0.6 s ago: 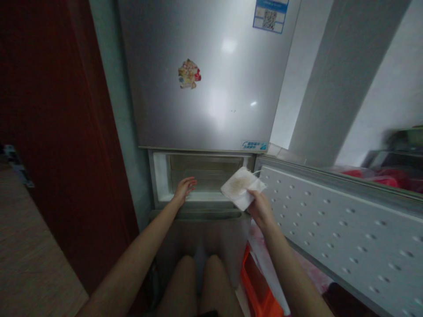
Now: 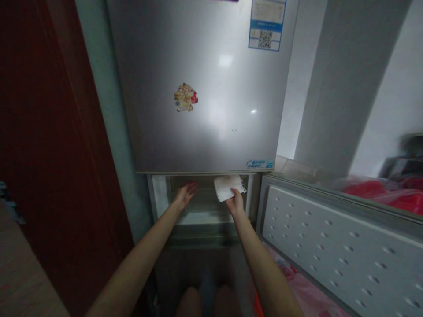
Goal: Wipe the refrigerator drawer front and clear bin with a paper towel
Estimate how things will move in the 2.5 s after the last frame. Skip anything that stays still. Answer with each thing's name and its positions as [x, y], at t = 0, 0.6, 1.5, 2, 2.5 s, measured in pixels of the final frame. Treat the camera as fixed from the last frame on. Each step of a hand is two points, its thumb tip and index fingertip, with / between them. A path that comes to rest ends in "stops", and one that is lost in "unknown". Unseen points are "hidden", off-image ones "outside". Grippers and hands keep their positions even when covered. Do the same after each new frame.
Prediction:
stained white paper towel: [228, 188] [229, 189] [253, 234] [263, 261] [264, 270]
clear plastic refrigerator drawer: [205, 191] [205, 195] [207, 214] [206, 229] [206, 233]
left hand: [191, 185]/[191, 183] [190, 187]/[191, 183] [179, 230]/[183, 227] [171, 265]/[175, 253] [175, 268]/[176, 259]
right hand: [230, 189]/[232, 182] [231, 190]/[233, 182] [253, 230]/[251, 219] [264, 262]/[263, 249] [267, 270]/[267, 257]

